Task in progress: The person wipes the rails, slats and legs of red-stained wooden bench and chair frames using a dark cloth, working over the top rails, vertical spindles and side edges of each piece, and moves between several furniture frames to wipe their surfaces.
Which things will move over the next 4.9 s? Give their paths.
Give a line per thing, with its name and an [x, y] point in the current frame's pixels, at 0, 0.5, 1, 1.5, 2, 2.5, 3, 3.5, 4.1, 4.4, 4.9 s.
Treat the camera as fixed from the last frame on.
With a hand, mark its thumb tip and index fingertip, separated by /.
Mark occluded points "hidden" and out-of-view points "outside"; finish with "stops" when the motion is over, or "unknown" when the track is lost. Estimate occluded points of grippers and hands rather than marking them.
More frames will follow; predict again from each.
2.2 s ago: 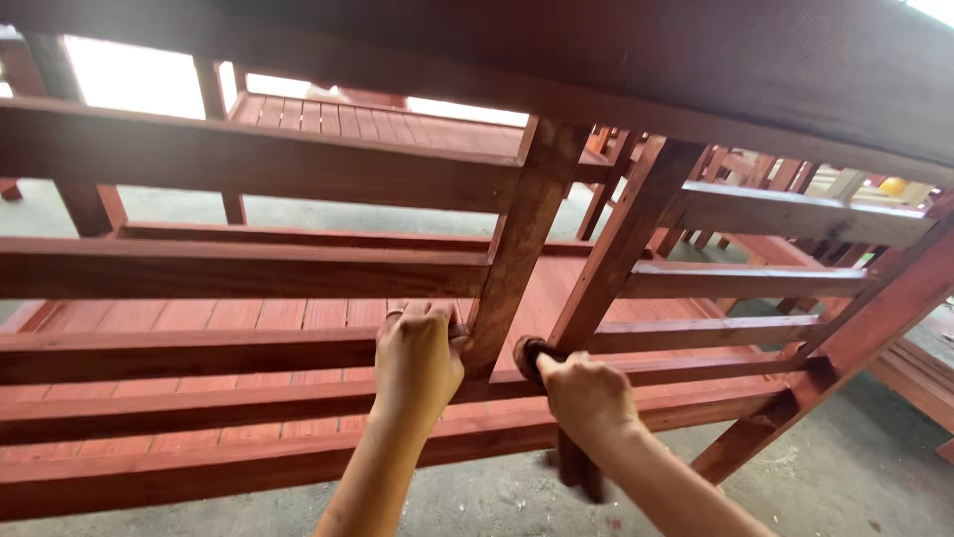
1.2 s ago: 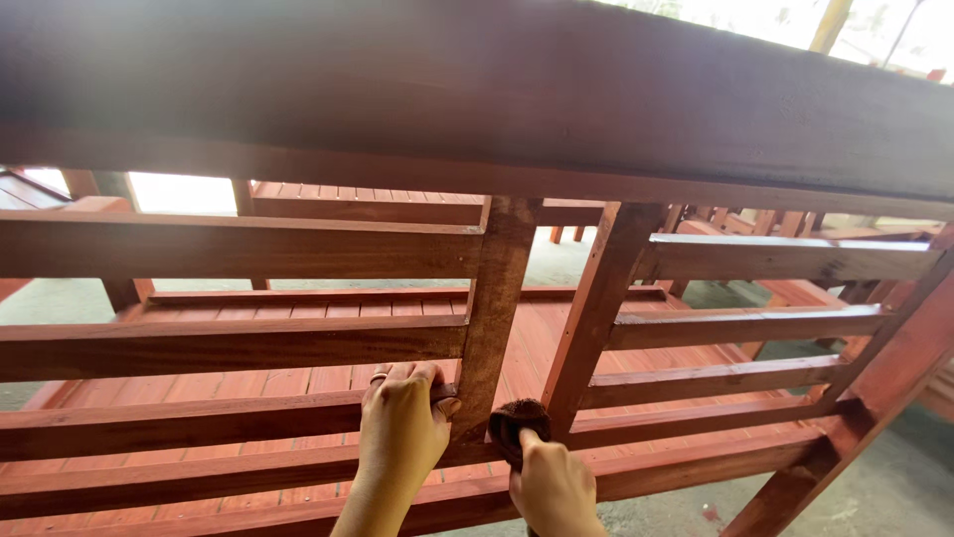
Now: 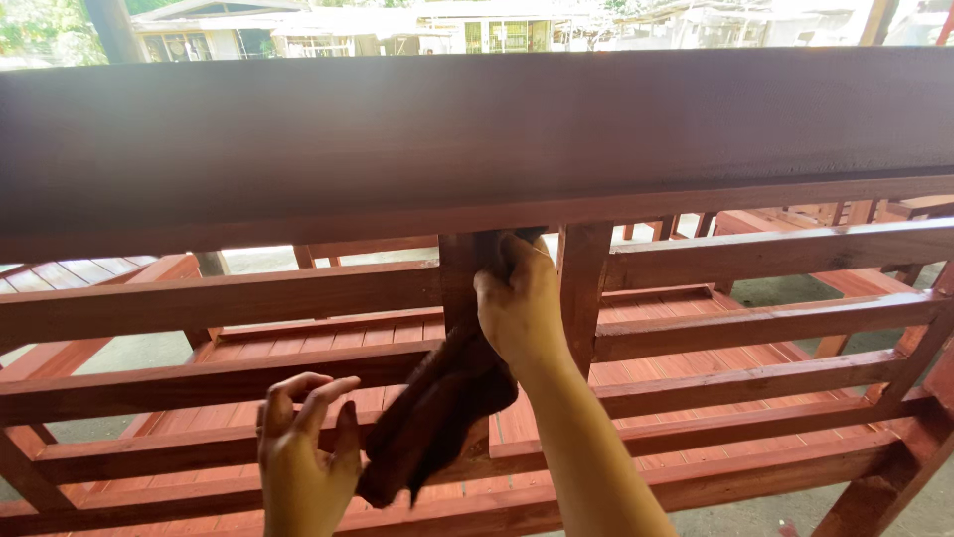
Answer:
dark brown cloth: [459, 373] [498, 447] [491, 496] [424, 431] [458, 474] [509, 452] [472, 264] [478, 423] [474, 392] [438, 275] [456, 281]
left hand: [352, 408]/[350, 381] [388, 413]/[381, 395] [417, 504]/[426, 517] [396, 528]/[409, 522] [380, 493]/[391, 491] [468, 397]/[461, 391] [408, 394]/[386, 378] [388, 433]/[372, 409] [405, 418]/[391, 401] [432, 402]/[423, 388] [440, 406]/[421, 398]
right hand: [487, 289]/[493, 249] [487, 473]/[483, 439] [487, 493]/[472, 463] [424, 474]/[420, 443] [485, 425]/[493, 408] [554, 465]/[530, 407] [454, 275]/[469, 247] [461, 419]/[471, 403] [465, 370]/[473, 357] [408, 258]/[416, 239] [455, 260]/[454, 235]

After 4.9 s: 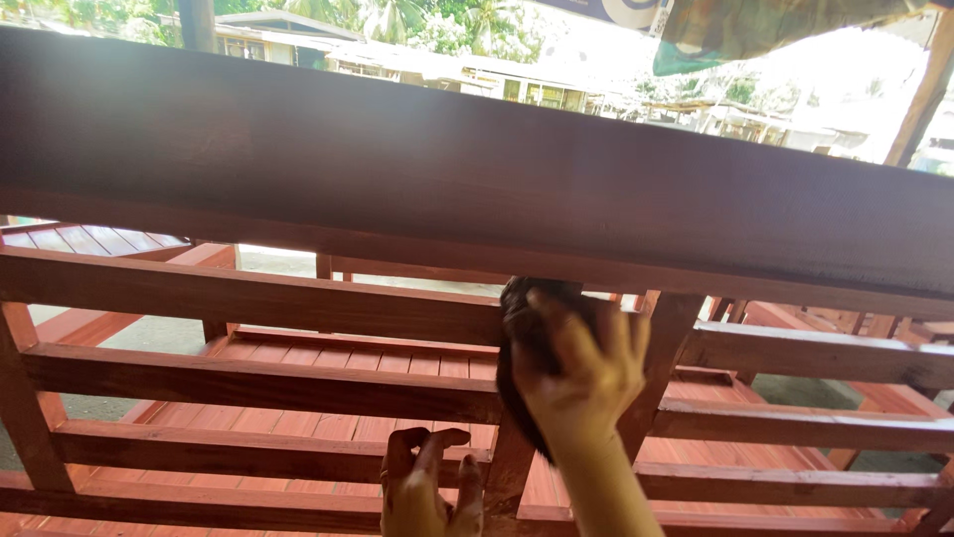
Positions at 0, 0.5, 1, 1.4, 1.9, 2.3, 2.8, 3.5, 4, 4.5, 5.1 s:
dark brown cloth: [537, 340] [527, 433] outside [527, 485] [505, 525] [510, 536] outside [685, 362] [611, 501] [620, 524] [590, 526]
left hand: [464, 459]/[441, 445] [382, 491]/[374, 479] [415, 514]/[412, 491] [465, 477]/[457, 447] [449, 492]/[455, 454] [451, 478]/[455, 455] [450, 481]/[454, 460] [452, 498]/[449, 468] [449, 504]/[439, 472] [448, 508]/[439, 470] [457, 490]/[447, 467]
right hand: [536, 317]/[546, 294] [532, 420]/[545, 403] outside/[496, 534] [525, 484]/[535, 465] [499, 524]/[509, 493] [506, 522]/[516, 495] outside/[495, 516] [680, 335]/[709, 332] [607, 504]/[625, 479] [616, 505]/[643, 491] [587, 518]/[611, 504]

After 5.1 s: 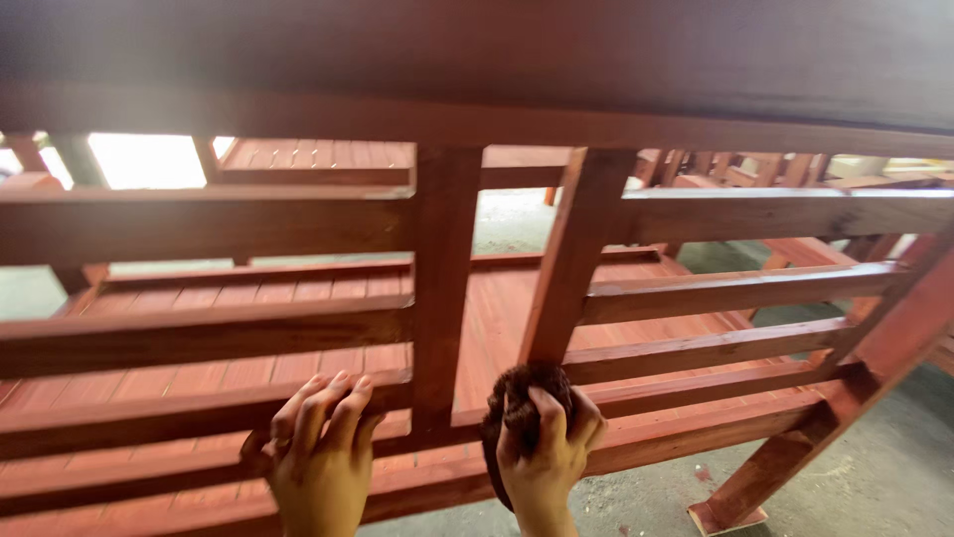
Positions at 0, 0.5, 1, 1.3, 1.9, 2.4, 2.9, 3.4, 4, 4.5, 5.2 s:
dark brown cloth: [522, 410] [344, 466] [557, 433] [575, 416] [311, 446] [184, 462] [216, 453] [133, 461] [13, 463] outside outside
left hand: [380, 402]/[365, 382] [236, 480]/[226, 456] [227, 481]/[225, 457] [208, 473]/[202, 453] outside [163, 491]/[148, 445] [223, 424]/[190, 439] [137, 445]/[116, 453] [12, 433]/outside outside outside
right hand: [519, 404]/[540, 387] [308, 479]/[315, 457] [544, 429]/[562, 405] [574, 403]/[595, 402] [267, 465]/[267, 439] [195, 479]/[166, 436] [338, 414]/[309, 410] [303, 435]/[276, 436] [173, 440]/[136, 438] [103, 484]/[58, 497] [144, 481]/[116, 494]

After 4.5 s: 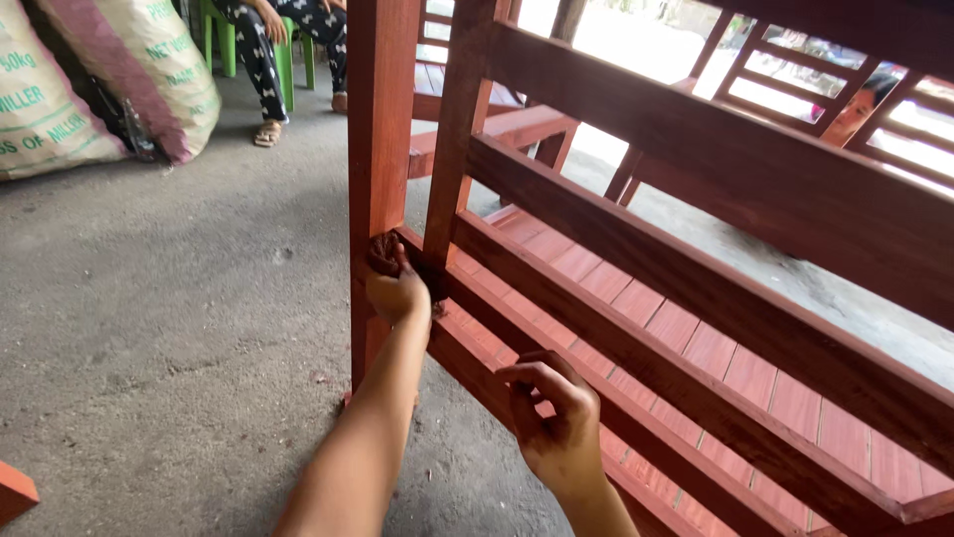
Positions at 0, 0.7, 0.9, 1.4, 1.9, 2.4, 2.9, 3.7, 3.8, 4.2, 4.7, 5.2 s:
dark brown cloth: [400, 261] [395, 257] [428, 291] [396, 261] [446, 305] [464, 312] [470, 307] [450, 371] [434, 356] [391, 309] outside outside
left hand: [398, 232]/[361, 246] [401, 241]/[361, 264] [444, 278]/[412, 279] [404, 252]/[373, 261] [448, 300]/[428, 296] [474, 313]/[456, 300] [492, 338]/[482, 328] [432, 335]/[440, 334] [392, 325]/[406, 324] [342, 276]/[356, 287] outside outside
right hand: [522, 386]/[502, 374] [529, 398]/[513, 393] [535, 395]/[516, 386] [546, 385]/[527, 375] [547, 384]/[532, 374] [557, 396]/[540, 383] [566, 399]/[545, 387] [545, 402]/[533, 372] [484, 381]/[482, 341] [398, 309]/[416, 290] outside/[475, 15] outside

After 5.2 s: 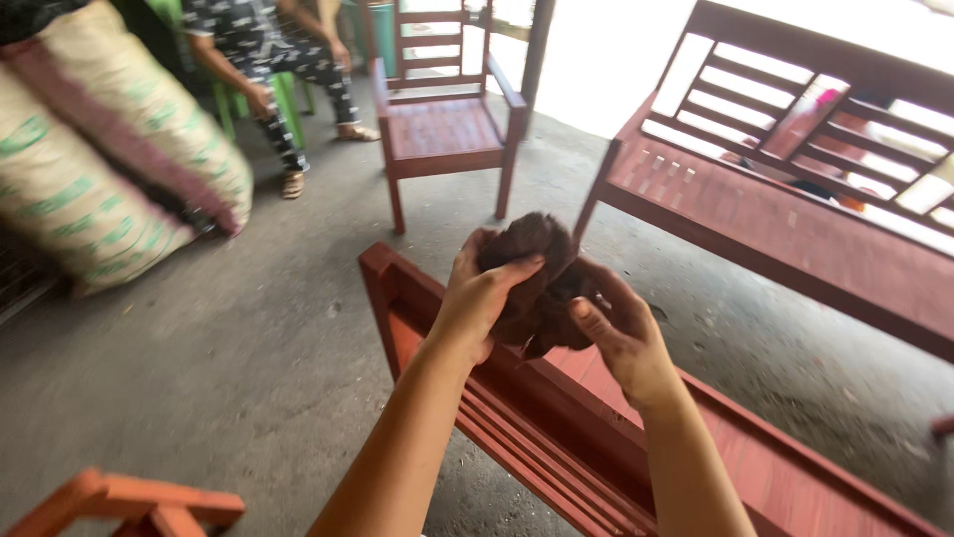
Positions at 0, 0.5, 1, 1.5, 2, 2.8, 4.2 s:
dark brown cloth: [534, 283] [708, 457] outside outside outside outside [453, 525]
left hand: [535, 258]/[520, 239] [747, 405]/[738, 405] outside outside outside outside [386, 466]/[393, 464]
right hand: [580, 303]/[568, 264] [676, 493]/[758, 460] outside outside outside outside [462, 506]/[464, 502]

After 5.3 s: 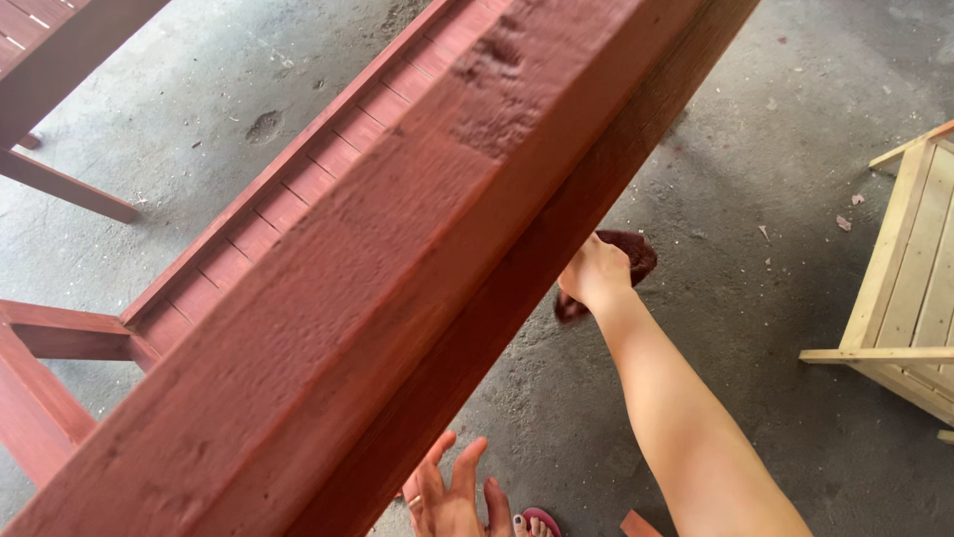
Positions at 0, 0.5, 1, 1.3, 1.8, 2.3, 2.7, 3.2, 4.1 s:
dark brown cloth: [619, 265] [519, 389] [446, 473] [553, 314] [558, 302] [558, 247] [546, 307] [454, 410] [389, 512]
left hand: [480, 487]/[474, 442] [432, 523]/[431, 503] outside/[418, 529] [447, 505]/[449, 484] [497, 474]/[501, 454] [521, 457]/[528, 441] [511, 419]/[513, 398] [465, 470]/[469, 451] outside
right hand: [554, 256]/[566, 237] [459, 372]/[472, 362] [425, 453]/[419, 444] [516, 334]/[512, 321] [557, 273]/[563, 257] [564, 254]/[560, 250] [537, 268]/[540, 253] [437, 420]/[440, 401] [354, 493]/[345, 470]

